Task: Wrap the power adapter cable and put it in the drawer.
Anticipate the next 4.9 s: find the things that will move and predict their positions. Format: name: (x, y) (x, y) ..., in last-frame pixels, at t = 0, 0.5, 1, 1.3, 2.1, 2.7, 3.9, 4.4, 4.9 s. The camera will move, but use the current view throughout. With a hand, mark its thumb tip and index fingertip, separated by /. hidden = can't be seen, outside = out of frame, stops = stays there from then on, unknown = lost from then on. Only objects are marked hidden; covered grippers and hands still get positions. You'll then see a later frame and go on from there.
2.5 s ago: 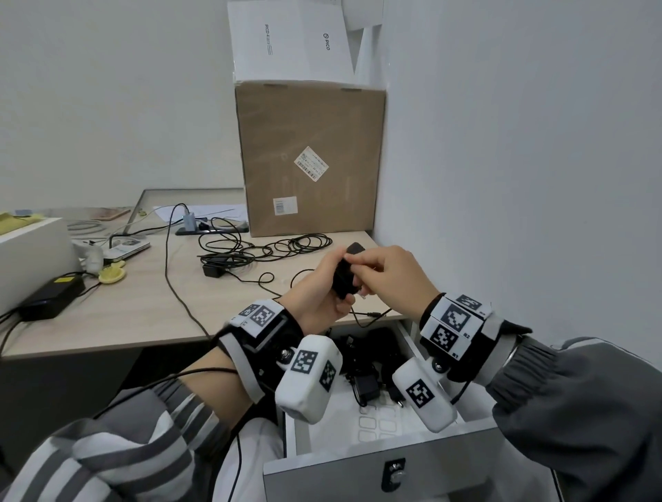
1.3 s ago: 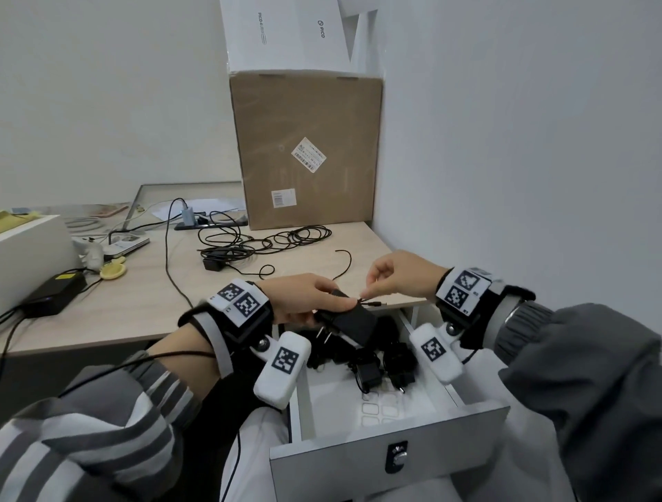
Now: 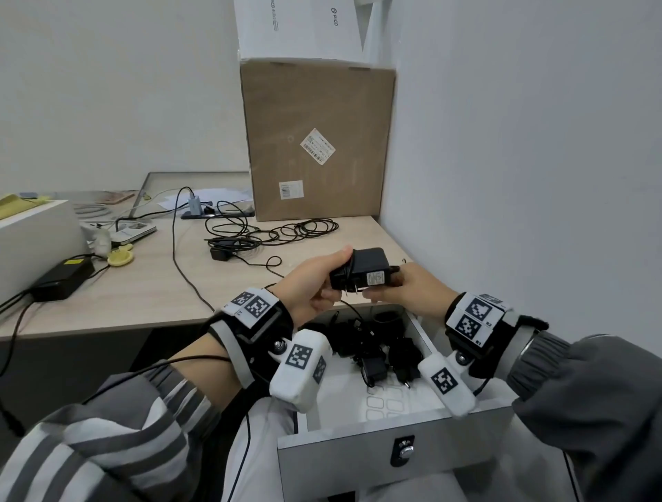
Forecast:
black power adapter with cable: (363, 270) (350, 312) (337, 263) (351, 259) (341, 309) (333, 271) (350, 334) (347, 317) (354, 307)
left hand: (350, 248)/(354, 268) (357, 294)/(335, 302) (316, 251)/(323, 272) (326, 251)/(340, 267) (343, 288)/(324, 308) (312, 260)/(326, 276) (347, 306)/(338, 327) (340, 290)/(348, 310) (346, 298)/(354, 310)
right hand: (363, 295)/(367, 295) (364, 264)/(368, 277) (356, 288)/(341, 286) (356, 293)/(351, 304) (358, 295)/(358, 309) (348, 316)/(339, 319) (359, 311)/(350, 317) (341, 337)/(336, 295) (357, 303)/(347, 309)

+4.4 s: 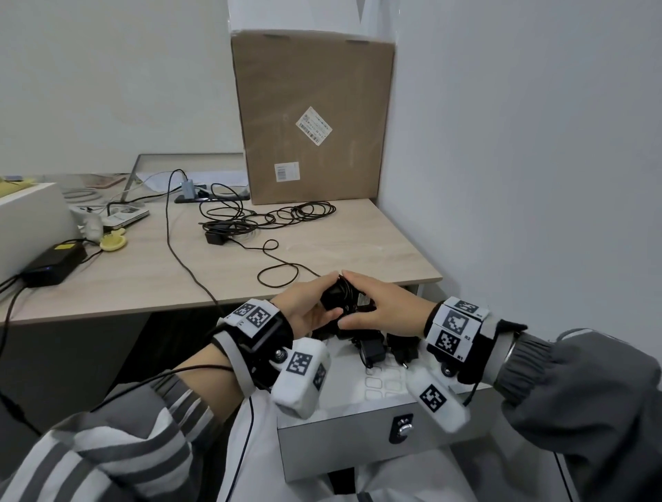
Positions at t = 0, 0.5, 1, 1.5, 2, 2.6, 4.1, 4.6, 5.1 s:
black power adapter with cable: (345, 299) (353, 289) (367, 294) (371, 306) (380, 292) (373, 291) (335, 336) (338, 335) (339, 329)
left hand: (338, 272)/(346, 292) (345, 280)/(353, 292) (364, 286)/(367, 300) (367, 297)/(373, 317) (351, 299)/(360, 298) (349, 300)/(359, 296) (336, 328)/(321, 337) (347, 335)/(328, 347) (336, 325)/(334, 331)
right hand: (340, 318)/(334, 277) (355, 285)/(345, 291) (374, 282)/(355, 303) (371, 300)/(358, 316) (381, 296)/(365, 298) (373, 295)/(360, 296) (387, 394)/(385, 393) stops

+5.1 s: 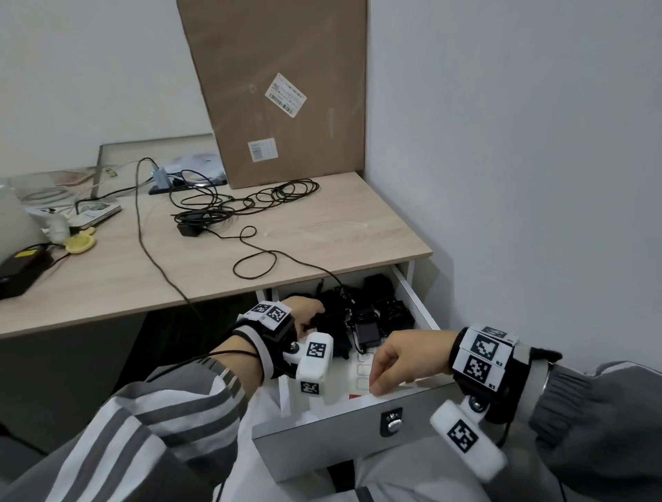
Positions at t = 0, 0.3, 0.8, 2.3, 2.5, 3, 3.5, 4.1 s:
black power adapter with cable: (323, 319) (298, 315) hidden hidden hidden hidden hidden hidden
black power adapter with cable: (190, 226) (190, 226) (190, 226) (260, 137) (289, 171) (298, 242) (324, 297) (345, 304)
left hand: (322, 313)/(320, 320) (293, 283)/(300, 287) (186, 225)/(192, 222) (231, 109)/(248, 119) (266, 127)/(290, 151) (295, 232)/(291, 233) (338, 302)/(326, 296) (351, 302)/(339, 299)
right hand: (368, 388)/(368, 389) (327, 315)/(326, 322) (237, 203)/(233, 210) (289, 136)/(270, 136) (317, 175)/(300, 176) (353, 232)/(370, 246) (329, 281)/(343, 286) (351, 289)/(339, 290)

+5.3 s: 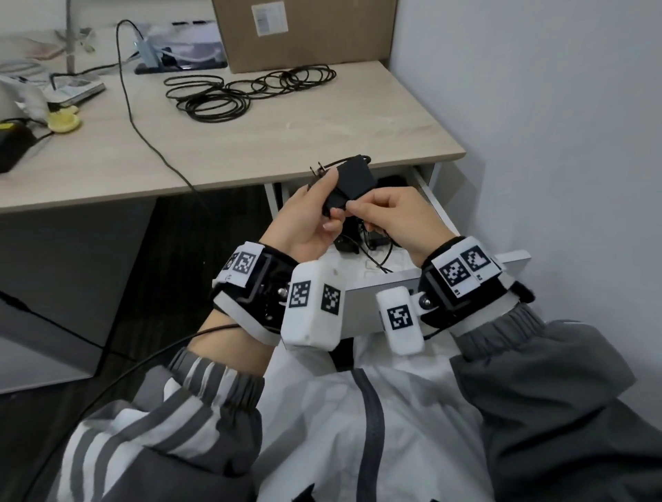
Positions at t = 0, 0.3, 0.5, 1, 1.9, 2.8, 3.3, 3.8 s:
black power adapter with cable: (350, 183) (295, 138) (295, 131) (361, 225) (335, 176) (360, 246) (327, 195) (343, 182)
left hand: (334, 171)/(349, 182) (274, 135)/(288, 146) (270, 127)/(286, 139) (355, 199)/(364, 200) (315, 162)/(318, 171) (367, 221)/(361, 220) (328, 173)/(320, 182) (318, 159)/(336, 168)
right hand: (347, 204)/(347, 212) (355, 216)/(352, 219) (365, 222)/(363, 233) (384, 189)/(386, 200) (359, 203)/(342, 190) (381, 175)/(385, 201) (358, 198)/(344, 196) (364, 202)/(357, 212)

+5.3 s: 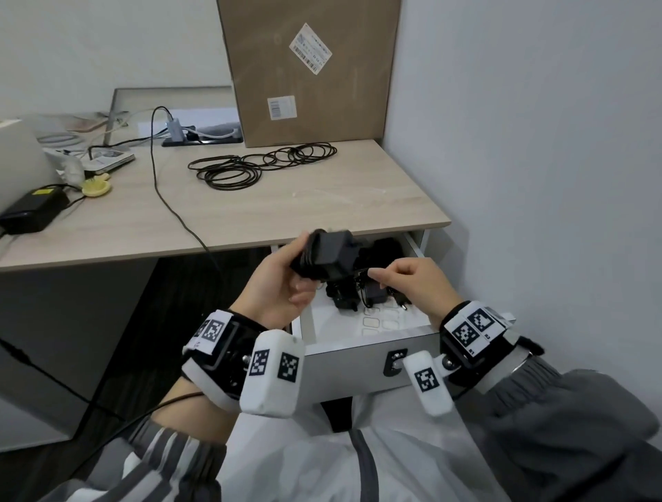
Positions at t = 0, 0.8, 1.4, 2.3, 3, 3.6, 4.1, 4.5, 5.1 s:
black power adapter with cable: (329, 255) (331, 249) (346, 271) (342, 259) (341, 254) (341, 254) (324, 265) (318, 265) (331, 273)
left hand: (311, 235)/(320, 245) (309, 237)/(315, 245) (331, 251)/(339, 269) (326, 244)/(339, 253) (342, 251)/(349, 257) (338, 246)/(346, 252) (329, 257)/(323, 265) (327, 258)/(316, 262) (323, 269)/(316, 263)
right hand: (370, 269)/(383, 288) (350, 279)/(341, 286) (361, 290)/(357, 280) (368, 263)/(352, 252) (347, 256)/(343, 255) (345, 255)/(345, 257) (349, 296)/(351, 295) (363, 346)/(367, 339) (362, 346)/(368, 339)

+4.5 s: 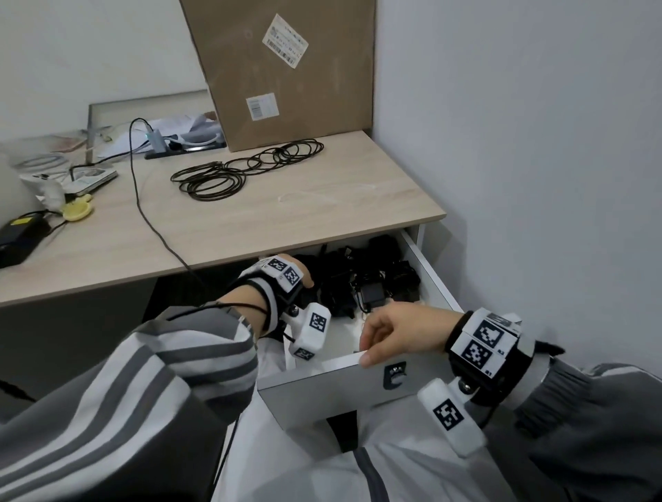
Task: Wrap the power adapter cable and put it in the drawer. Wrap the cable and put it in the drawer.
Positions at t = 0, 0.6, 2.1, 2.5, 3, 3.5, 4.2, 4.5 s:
black power adapter with cable: (308, 273) (323, 280) (303, 292) stops
coiled black cable: (210, 182) (210, 182) (211, 174) (213, 184) (250, 174) (264, 163) (275, 179) (282, 186)
left hand: (316, 266)/(305, 271) (312, 277)/(306, 270) (207, 183)/(193, 167) (235, 205)/(217, 202) (229, 130)/(234, 140) (233, 74)/(243, 86) (251, 155)/(256, 153) (263, 180)/(266, 179)
right hand: (355, 363)/(361, 353) (354, 363)/(362, 353) (277, 174)/(276, 178) (282, 185)/(281, 190) (247, 155)/(261, 154) (286, 105)/(293, 95) (315, 112)/(302, 114) (337, 122)/(324, 123)

